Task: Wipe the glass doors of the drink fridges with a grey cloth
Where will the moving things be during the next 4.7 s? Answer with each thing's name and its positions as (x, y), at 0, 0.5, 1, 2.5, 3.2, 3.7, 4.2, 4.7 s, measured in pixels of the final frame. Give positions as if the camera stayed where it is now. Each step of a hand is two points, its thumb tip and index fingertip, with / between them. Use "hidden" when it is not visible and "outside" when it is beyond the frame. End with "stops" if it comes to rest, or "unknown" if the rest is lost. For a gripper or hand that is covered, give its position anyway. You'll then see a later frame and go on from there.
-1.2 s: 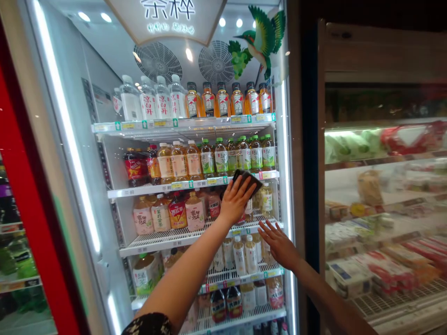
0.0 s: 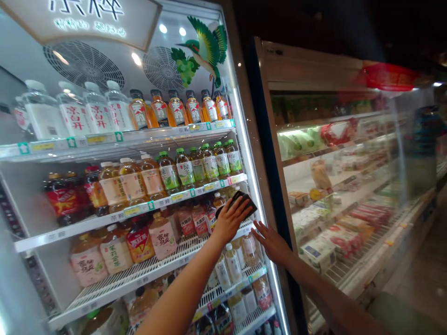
grey cleaning cloth: (240, 206) (244, 199) (249, 199) (250, 172) (237, 183) (222, 196) (205, 198) (200, 212)
left hand: (239, 216)/(251, 207) (244, 210)/(255, 199) (252, 210)/(261, 201) (257, 185)/(265, 176) (244, 193)/(251, 180) (229, 207)/(233, 193) (213, 209)/(216, 193) (207, 223)/(208, 205)
right hand: (271, 244)/(250, 231) (273, 242)/(253, 227) (274, 236)/(261, 218) (276, 237)/(262, 218) (277, 237)/(264, 219) (277, 234)/(261, 218) (258, 234)/(244, 219) (249, 236)/(236, 220)

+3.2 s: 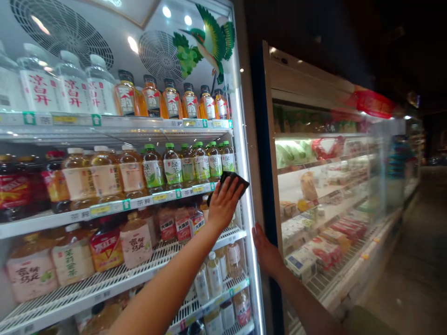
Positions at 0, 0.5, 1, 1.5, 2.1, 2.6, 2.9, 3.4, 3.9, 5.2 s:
grey cleaning cloth: (230, 187) (212, 200) (192, 201) (185, 217) (167, 211) (159, 210) (120, 223) (105, 239) (88, 248) outside
left hand: (236, 199)/(245, 185) (218, 213)/(225, 198) (200, 215)/(205, 197) (191, 229)/(195, 210) (170, 231)/(175, 209) (164, 231)/(169, 208) (138, 238)/(132, 214) (116, 256)/(112, 232) (97, 268)/(95, 241) outside
right hand: (265, 249)/(253, 229) (265, 245)/(250, 227) (246, 245)/(233, 228) (236, 247)/(224, 229) (225, 246)/(209, 231) unknown

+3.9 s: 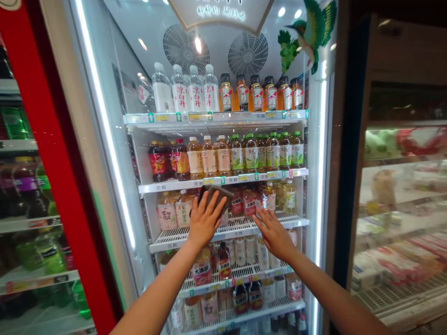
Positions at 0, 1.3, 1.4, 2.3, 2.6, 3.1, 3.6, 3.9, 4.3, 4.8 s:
grey cleaning cloth: (215, 198) (144, 198) (164, 211) (133, 220) (114, 200) (113, 203) (103, 187) (121, 209) (148, 203) (175, 198)
left hand: (218, 212)/(222, 194) (165, 210)/(158, 191) (172, 221)/(171, 202) (145, 228)/(139, 208) (136, 213)/(126, 193) (131, 215)/(118, 197) (124, 199)/(108, 182) (134, 216)/(126, 195) (150, 217)/(150, 196) (176, 214)/(180, 194)
right hand: (268, 231)/(253, 215) (220, 233)/(203, 222) (215, 234)/(198, 227) (206, 240)/(194, 232) stops

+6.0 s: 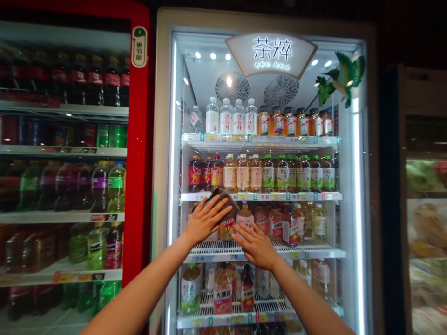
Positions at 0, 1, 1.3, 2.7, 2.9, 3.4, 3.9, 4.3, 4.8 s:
grey cleaning cloth: (223, 204) (264, 193) (250, 179) (310, 198) (301, 194) (333, 194) (346, 199) (347, 186) (360, 190)
left hand: (221, 219)/(232, 204) (261, 211)/(273, 194) (254, 198)/(261, 179) (309, 210)/(321, 196) (304, 208)/(314, 193) (330, 214)/(338, 191) (308, 212)/(316, 196) stops
right hand: (246, 249)/(232, 237) (297, 242)/(275, 231) (311, 243)/(288, 230) (346, 239)/(323, 225) (350, 241)/(327, 226) (353, 218)/(345, 202) (339, 211)/(344, 195) (345, 202)/(342, 186) (355, 206)/(354, 187)

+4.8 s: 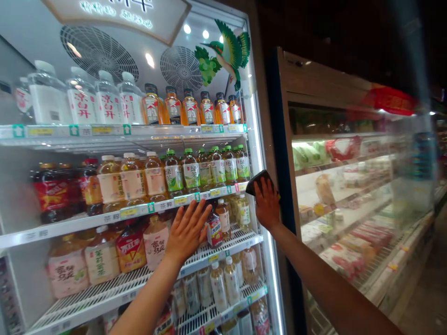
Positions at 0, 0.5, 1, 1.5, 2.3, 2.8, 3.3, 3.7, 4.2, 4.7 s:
grey cleaning cloth: (261, 185) (267, 179) (266, 166) (264, 158) (250, 186) (237, 187) (229, 185) (223, 177) (201, 178) (195, 174)
left hand: (208, 225)/(212, 207) (208, 225)/(212, 207) (208, 225)/(212, 207) (208, 225)/(212, 207) (208, 226)/(211, 208) (208, 228)/(211, 209) (207, 228)/(211, 210) (207, 229)/(210, 210) (174, 248)/(181, 226) (125, 271)/(132, 248)
right hand: (260, 202)/(255, 183) (263, 194)/(263, 177) (264, 179)/(264, 163) (258, 171)/(260, 154) (249, 196)/(241, 184) (238, 198)/(228, 189) (228, 197)/(220, 187) (219, 186)/(213, 173) (199, 192)/(188, 176) (192, 191)/(180, 174)

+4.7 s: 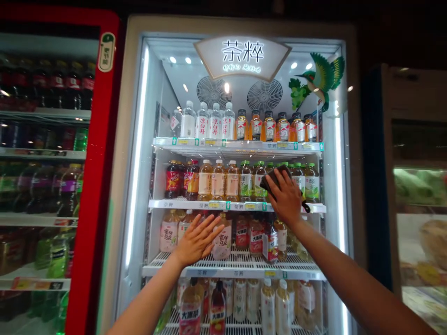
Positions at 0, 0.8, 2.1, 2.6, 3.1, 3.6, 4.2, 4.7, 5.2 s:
grey cleaning cloth: (277, 181) (249, 206) (203, 183) (184, 184) (163, 188) (158, 180) (141, 192) (134, 178) (118, 191)
left hand: (215, 243)/(224, 227) (215, 247)/(223, 230) (176, 251)/(184, 232) (177, 253)/(184, 234) (177, 253)/(184, 236) (178, 254)/(186, 237) (139, 255)/(149, 234) (138, 247)/(142, 227) (141, 248)/(147, 232)
right hand: (270, 194)/(265, 178) (248, 218)/(235, 206) (205, 198)/(193, 187) (188, 201)/(176, 190) (171, 202)/(154, 194) (162, 195)/(146, 185) (145, 202)/(129, 199) (133, 196)/(118, 191) (120, 204)/(105, 200)

